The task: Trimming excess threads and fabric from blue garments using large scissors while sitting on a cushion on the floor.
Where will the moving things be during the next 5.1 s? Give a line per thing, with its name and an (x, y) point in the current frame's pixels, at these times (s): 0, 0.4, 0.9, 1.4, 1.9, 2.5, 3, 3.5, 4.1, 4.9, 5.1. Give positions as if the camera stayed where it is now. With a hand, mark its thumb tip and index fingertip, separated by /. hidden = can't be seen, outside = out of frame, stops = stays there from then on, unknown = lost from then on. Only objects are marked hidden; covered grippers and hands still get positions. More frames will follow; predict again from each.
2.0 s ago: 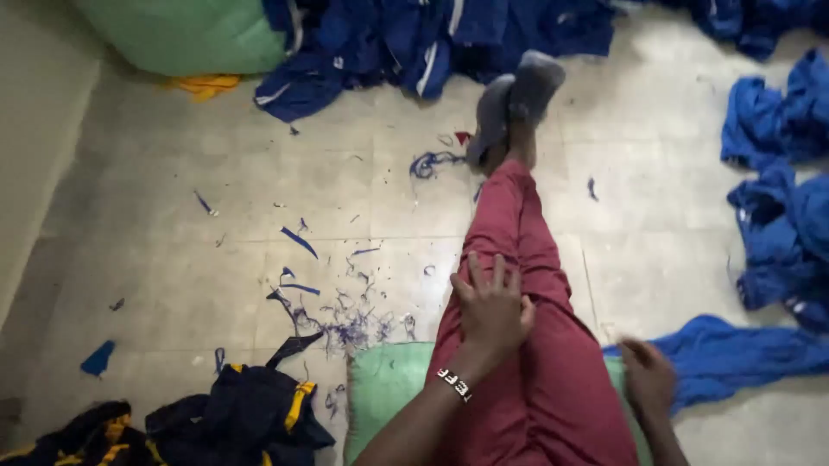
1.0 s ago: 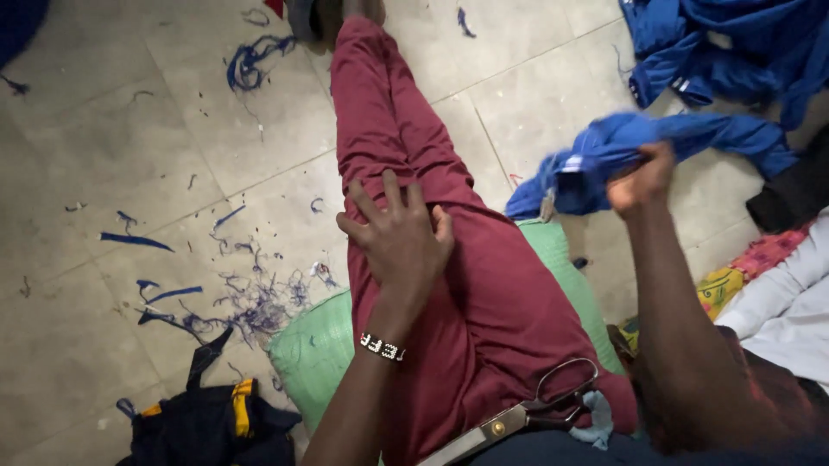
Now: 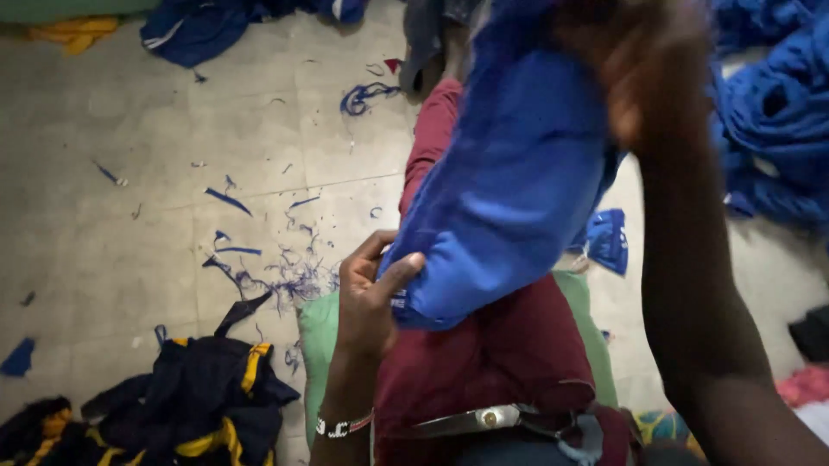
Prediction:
blue track pants with white stripes: (512, 181) (469, 228) (475, 222) (485, 223) (489, 225) (476, 242) (477, 240) (487, 242) (504, 246) (470, 318) (447, 308)
large tailor's scissors: (492, 418) (492, 418) (504, 421) (530, 396) (542, 121) (550, 111) (523, 141) (553, 192) (512, 299) (516, 312) (485, 287)
left hand: (421, 261)/(417, 252) (382, 281)/(359, 270) (402, 214)/(384, 200) (423, 229)/(425, 187) (471, 256)/(485, 238) (467, 284)/(468, 262) (464, 277)/(463, 261) (445, 279)/(446, 270) (465, 303)/(450, 299) (455, 385)/(449, 379) (418, 383)/(409, 375)
right hand: (578, 27)/(546, 36) (531, 391)/(524, 382) (573, 423)/(553, 403) (575, 423)/(560, 402) (502, 279)/(520, 226) (494, 232)/(521, 207) (483, 253)/(502, 223) (512, 292)/(543, 260) (509, 390)/(555, 333) (504, 415)/(542, 382) (478, 396)/(510, 358)

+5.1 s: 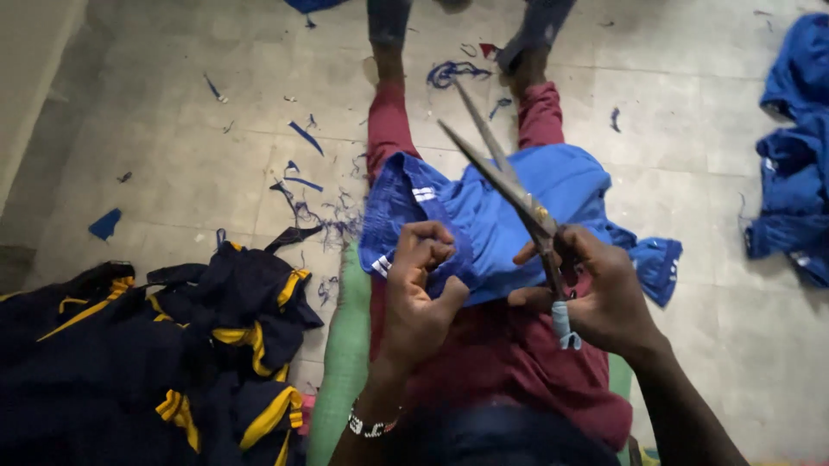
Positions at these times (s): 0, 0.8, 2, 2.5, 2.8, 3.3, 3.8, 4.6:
blue track pants with white stripes: (499, 227) (475, 185) (540, 185) (533, 187) (523, 199) (522, 212) (523, 241) (512, 212)
large tailor's scissors: (539, 216) (487, 72) (551, 220) (546, 250) (568, 177) (481, 173) (597, 87) (483, 213)
left hand: (459, 275)/(455, 264) (418, 146)/(428, 94) (510, 194)/(498, 186) (506, 198)/(505, 197) (533, 267)/(527, 267) (440, 214)/(409, 190) (429, 220)/(433, 212) (398, 213)/(403, 212)
right hand: (508, 304)/(547, 277) (454, 161)/(472, 143) (542, 290)/(568, 246) (565, 308)/(581, 282) (547, 244)/(570, 237) (491, 232)/(498, 219) (553, 150)/(576, 132) (464, 267)/(500, 266)

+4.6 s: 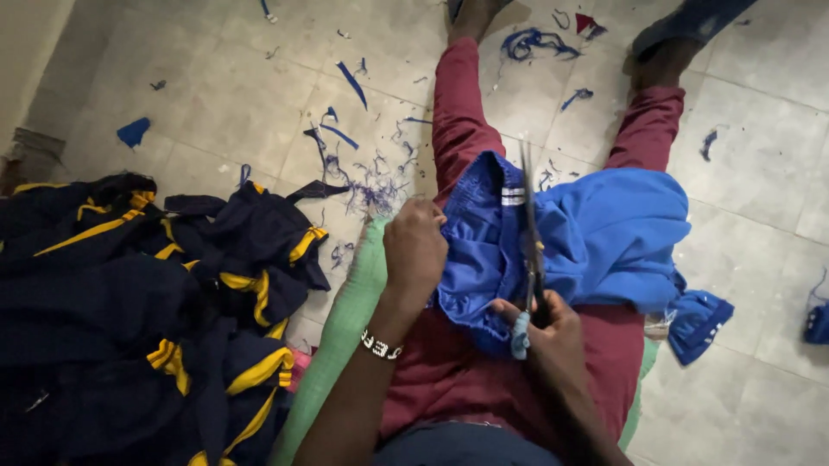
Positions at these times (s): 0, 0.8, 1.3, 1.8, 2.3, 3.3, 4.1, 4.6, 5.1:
large tailor's scissors: (534, 252) (483, 321) (475, 323) (508, 295) (505, 288) (506, 282) (492, 292) (490, 292) (489, 269)
left hand: (435, 221)/(441, 222) (419, 222)/(425, 233) (416, 223)/(421, 236) (401, 195)/(401, 183) (443, 195)/(450, 196) (442, 202)/(449, 179) (441, 197)/(447, 196) (417, 190)/(421, 195) (381, 191)/(385, 192)
right hand: (494, 307)/(535, 319) (538, 371)/(532, 391) (524, 376)/(517, 390) (541, 342)/(519, 366) (534, 331)/(518, 358) (539, 318)/(526, 349) (518, 335)/(523, 358) (529, 328)/(524, 353) (494, 324)/(510, 337)

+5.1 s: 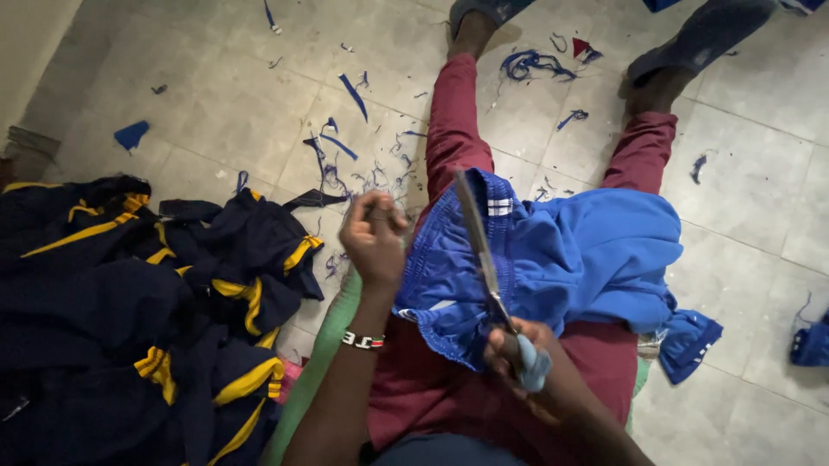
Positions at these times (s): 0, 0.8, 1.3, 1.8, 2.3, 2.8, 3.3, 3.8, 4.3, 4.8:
blue track pants with white stripes: (551, 259) (524, 280) (537, 276) (545, 279) (527, 283) (569, 269) (562, 257) (558, 253) stops
large tailor's scissors: (490, 278) (511, 137) (560, 268) (498, 325) (516, 151) (775, 117) (497, 308) (525, 252) (539, 341) (531, 360)
left hand: (384, 199)/(389, 200) (475, 336)/(460, 323) (439, 224)/(450, 221) (412, 219)/(420, 221) (382, 237)/(353, 226) (418, 265)/(424, 254) (414, 152)/(438, 136) (476, 245)/(486, 224) (458, 242)/(463, 247) (450, 261)/(469, 241)
right hand: (494, 333)/(509, 347) (513, 207)/(532, 196) (517, 331)/(537, 330) (535, 374)/(534, 403) (510, 221)/(538, 202) (733, 209)/(749, 207) (469, 370)/(503, 355) (478, 322)/(502, 320) (567, 426)/(555, 417) (575, 434)/(564, 439)

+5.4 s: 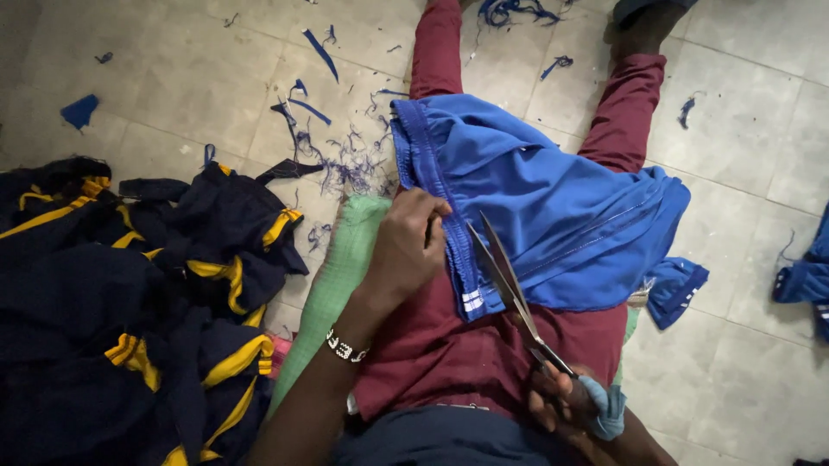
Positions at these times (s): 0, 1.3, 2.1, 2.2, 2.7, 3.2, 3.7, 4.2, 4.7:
large tailor's scissors: (523, 318) (514, 315) (489, 292) (494, 294) (486, 299) (481, 296) (476, 286) (498, 282) (492, 279)
left hand: (437, 220)/(446, 215) (437, 216)/(441, 187) (430, 204)/(435, 205) (427, 202)/(428, 197) (410, 209)/(420, 202) (409, 200)/(415, 200) (408, 200)/(414, 201) (353, 182)/(357, 178) (393, 172)/(391, 156)
right hand: (563, 379)/(556, 397) (546, 372)/(542, 390) (510, 352)/(520, 363) (523, 352)/(531, 368) (528, 347)/(519, 365) (522, 347)/(523, 362) (525, 338)/(517, 350) (528, 340)/(510, 343) (512, 342)/(494, 331)

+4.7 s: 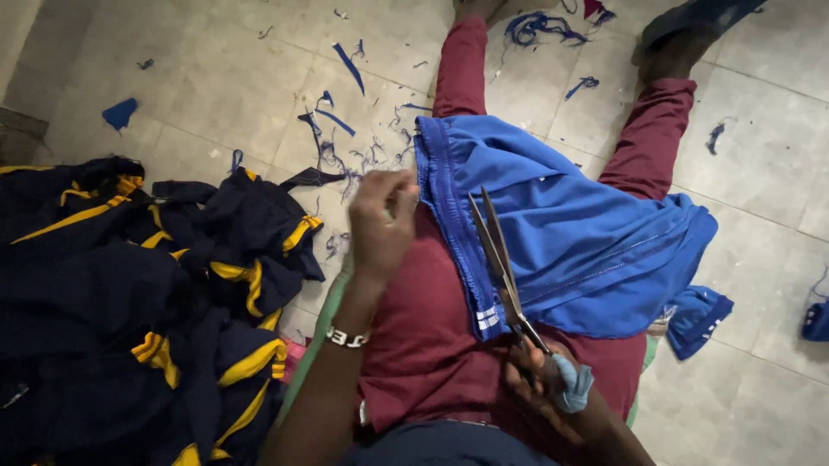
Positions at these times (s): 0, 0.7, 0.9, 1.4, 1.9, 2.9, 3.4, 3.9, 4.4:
left hand: (415, 190)/(415, 175) (427, 187)/(432, 182) (441, 198)/(439, 174) (434, 180)/(443, 185) (421, 187)/(428, 192) (431, 186)/(435, 191) (432, 186)/(439, 192) (436, 198)/(448, 186) (429, 200)/(443, 179)
right hand: (526, 366)/(508, 353) (531, 343)/(527, 364) (530, 347)/(524, 354) (532, 349)/(517, 344) (528, 341)/(522, 361) (532, 339)/(541, 368) (529, 338)/(527, 361) (534, 336)/(538, 367) (532, 336)/(526, 360)

